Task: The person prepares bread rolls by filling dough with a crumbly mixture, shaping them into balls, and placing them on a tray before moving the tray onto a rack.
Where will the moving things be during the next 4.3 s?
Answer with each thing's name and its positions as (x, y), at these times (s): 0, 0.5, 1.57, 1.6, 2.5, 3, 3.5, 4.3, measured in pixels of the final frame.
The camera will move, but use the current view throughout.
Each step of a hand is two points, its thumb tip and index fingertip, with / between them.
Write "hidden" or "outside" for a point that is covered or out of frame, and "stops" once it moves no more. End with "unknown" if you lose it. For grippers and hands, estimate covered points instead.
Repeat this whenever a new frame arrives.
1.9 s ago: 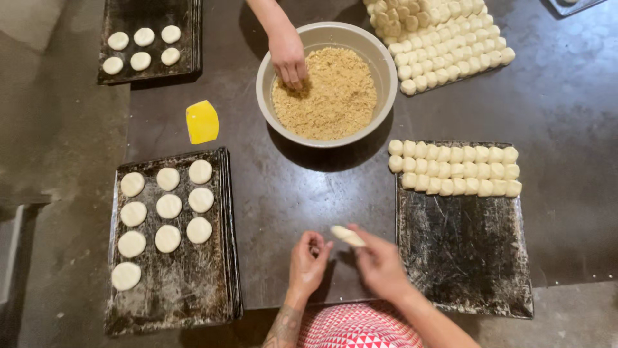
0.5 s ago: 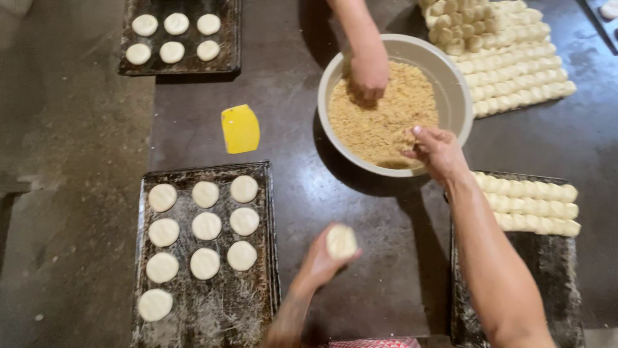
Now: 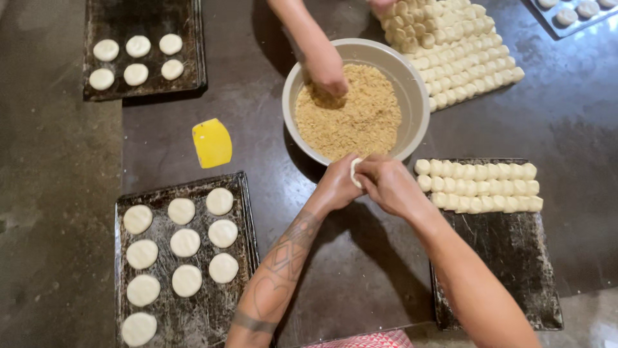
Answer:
pale dough piece: (356, 172) (339, 178) (321, 286) (327, 282) (367, 270) (359, 298) (365, 293) (183, 298)
left hand: (376, 185)/(364, 168) (349, 190)/(348, 174) (317, 285)/(334, 291) (324, 283)/(336, 284) (371, 286)/(367, 284) (357, 336)/(353, 315) (366, 311)/(358, 300) (208, 320)/(171, 310)
right hand: (360, 176)/(359, 167) (351, 211)/(338, 191) (336, 275)/(322, 254) (339, 278)/(325, 257) (372, 280)/(367, 272) (341, 281)/(331, 260) (352, 282)/(344, 260) (358, 304)/(354, 284)

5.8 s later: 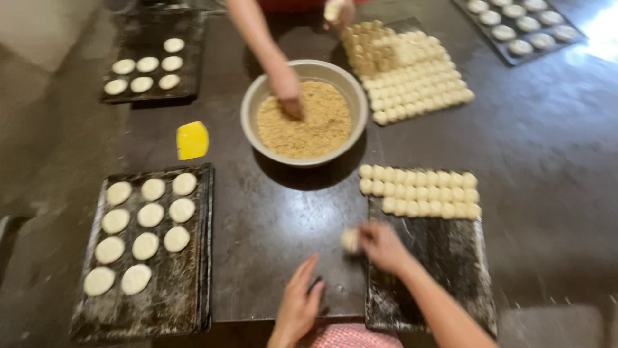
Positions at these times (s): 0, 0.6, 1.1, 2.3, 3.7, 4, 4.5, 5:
pale dough piece: (351, 240) (337, 246) (220, 245) (261, 167) (244, 148) (252, 164) (236, 190) (235, 243)
left hand: (320, 284)/(315, 260) (316, 247)/(315, 240) (240, 246)/(233, 243) (275, 180)/(270, 166) (261, 156)/(256, 130) (265, 169)/(267, 153) (252, 190)/(252, 188) (250, 233)/(257, 247)
right hand: (361, 236)/(357, 228) (339, 256)/(334, 237) (275, 167)/(269, 154) (298, 118)/(299, 125) (277, 165)/(281, 149) (260, 168)/(258, 162) (260, 183)/(257, 177) (277, 228)/(279, 206)

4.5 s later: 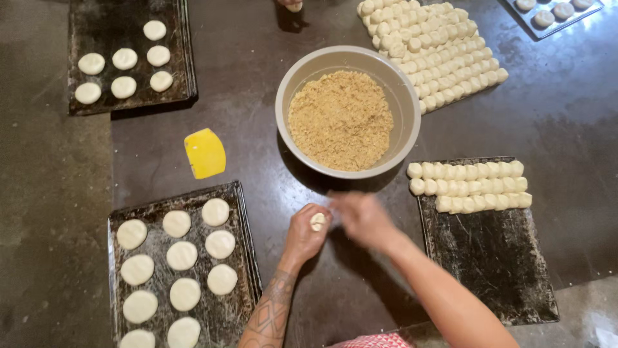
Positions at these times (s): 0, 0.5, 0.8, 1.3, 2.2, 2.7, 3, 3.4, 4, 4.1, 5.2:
pale dough piece: (183, 333) (183, 333) (183, 333) (183, 333) (183, 333) (183, 333) (161, 322) (166, 326) stops
pale dough piece: (318, 221) (304, 273) (389, 292) (404, 287) (406, 318) (194, 328) (192, 327) (192, 327) (192, 327) (201, 320) (210, 314)
pale dough piece: (443, 204) (443, 204) (443, 204) (443, 204) (443, 204) (443, 204) (443, 204) (443, 204) (443, 204) (443, 204) (383, 285)
left hand: (330, 217)/(328, 214) (316, 257)/(322, 270) (390, 288)/(369, 262) (394, 287)/(396, 283) (397, 316)/(394, 304) (229, 324)/(195, 309) (177, 341)/(152, 317) outside/(99, 337) (204, 337)/(177, 322) (215, 330)/(191, 313) (407, 294)/(398, 284)
right hand: (341, 209)/(335, 202) (360, 254)/(359, 230) (387, 298)/(381, 284) (406, 289)/(402, 283) (418, 287)/(413, 267) (362, 316)/(358, 294) (345, 334)/(341, 312) (339, 346)/(336, 325) outside/(341, 330) outside/(351, 329) (413, 289)/(405, 262)

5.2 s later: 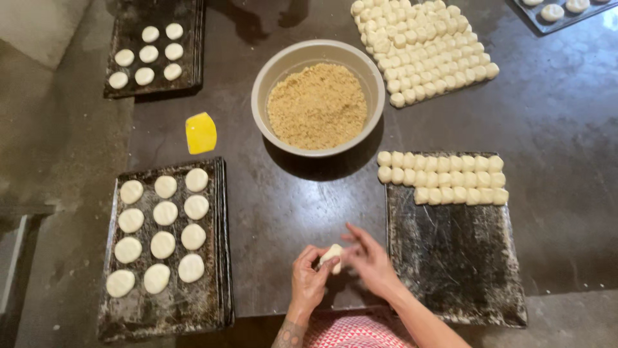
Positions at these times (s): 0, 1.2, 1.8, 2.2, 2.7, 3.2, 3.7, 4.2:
pale dough piece: (332, 258) (247, 257) (247, 224) (299, 142) (271, 179) (246, 213) (281, 258) (343, 264)
left hand: (336, 259)/(332, 250) (254, 253)/(243, 237) (252, 215)/(247, 212) (293, 140)/(286, 126) (291, 151)/(292, 136) (243, 202)/(254, 204) (291, 251)/(285, 256) (344, 271)/(339, 255)
right hand: (341, 254)/(341, 231) (316, 148)/(316, 149) (314, 126)/(319, 127) (285, 125)/(287, 118) (277, 147)/(274, 142) (306, 162)/(310, 139) (305, 258)/(301, 243) (346, 268)/(341, 254)

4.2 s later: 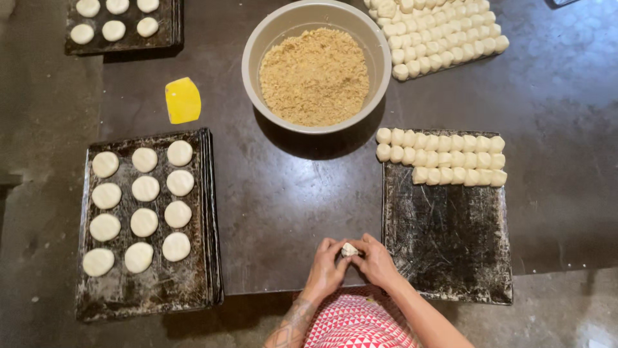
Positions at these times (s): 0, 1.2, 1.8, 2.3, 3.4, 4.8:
pale dough piece: (349, 250) (356, 260) (80, 303) (91, 293) stops
pale dough piece: (420, 175) (420, 175) (420, 175) (420, 175) (393, 197) (279, 200)
left hand: (350, 258)/(345, 242) (357, 260)/(351, 254) (95, 307)/(73, 301) (117, 282)/(89, 271) (174, 283)/(180, 274) (279, 199)/(279, 193)
right hand: (352, 255)/(347, 241) (359, 226)/(358, 207) (301, 262)/(301, 243) (282, 273)/(281, 259) (377, 212)/(383, 195) (280, 230)/(263, 203)

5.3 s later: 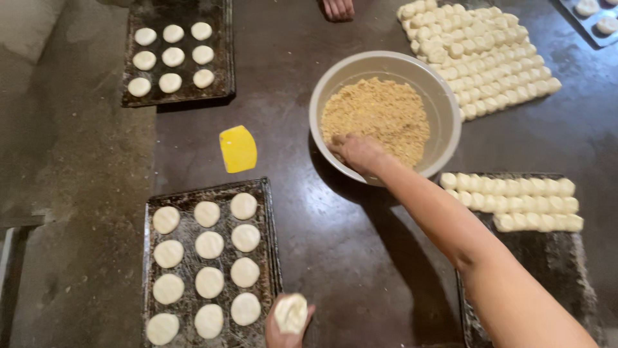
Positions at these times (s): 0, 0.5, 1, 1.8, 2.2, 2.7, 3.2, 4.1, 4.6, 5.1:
pale dough piece: (291, 313) (291, 303) (380, 147) (371, 143) (374, 182) (354, 261) (443, 320) outside outside outside
left hand: (313, 302)/(303, 295) (309, 295)/(302, 284) (398, 163)/(386, 147) (388, 156)/(380, 141) (379, 191)/(377, 171) (361, 248)/(352, 261) (422, 313)/(409, 293) (396, 324)/(391, 305) outside/(394, 330) outside/(202, 341)
right hand: (345, 155)/(333, 146) (353, 143)/(353, 141) (407, 141)/(409, 127) (414, 149)/(414, 143) (377, 193)/(382, 184) (396, 211)/(402, 186) (425, 318)/(417, 300) (398, 293)/(395, 263) (445, 300)/(439, 282) (374, 317)/(369, 300)

